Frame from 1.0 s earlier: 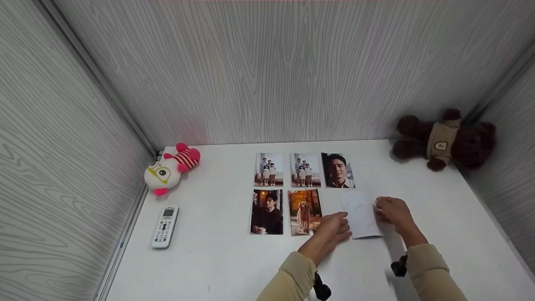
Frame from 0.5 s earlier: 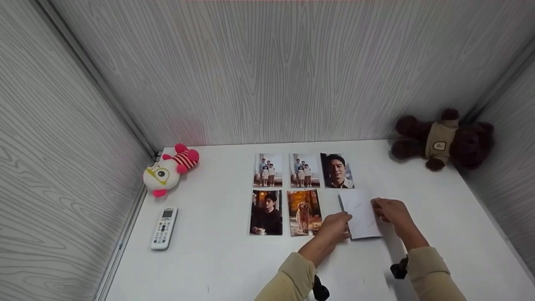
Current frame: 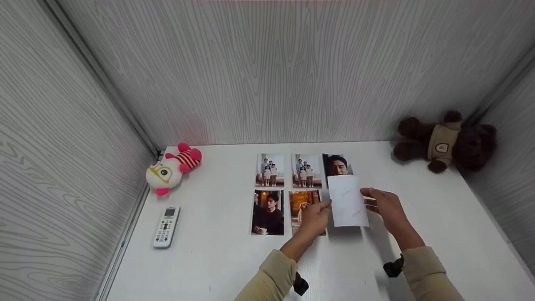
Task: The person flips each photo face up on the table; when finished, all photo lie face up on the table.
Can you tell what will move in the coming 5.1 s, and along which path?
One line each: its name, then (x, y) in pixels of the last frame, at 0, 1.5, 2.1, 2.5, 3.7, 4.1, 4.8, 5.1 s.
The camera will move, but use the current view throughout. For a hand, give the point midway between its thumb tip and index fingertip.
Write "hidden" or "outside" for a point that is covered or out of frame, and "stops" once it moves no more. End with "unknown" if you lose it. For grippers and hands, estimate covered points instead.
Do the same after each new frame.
close-up portrait photo of a man: (348, 201) (324, 187) (325, 198) (323, 198) (326, 206) (322, 198) stops
left hand: (325, 199) (304, 188) (303, 191) (305, 193) (311, 203) (304, 198) (307, 193) (309, 196)
right hand: (362, 185) (336, 183) (334, 189) (333, 190) (342, 181) (342, 182) (339, 185) (335, 190)

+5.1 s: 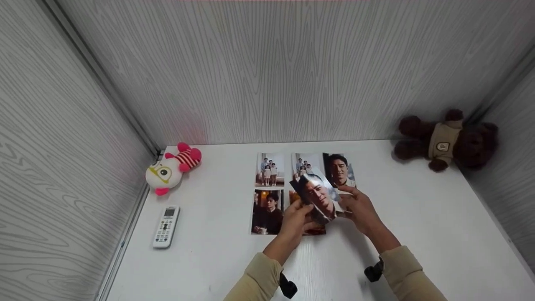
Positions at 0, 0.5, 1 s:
close-up portrait photo of a man: (318, 196) (323, 201) (338, 205)
right hand: (335, 189) (332, 193) (346, 195)

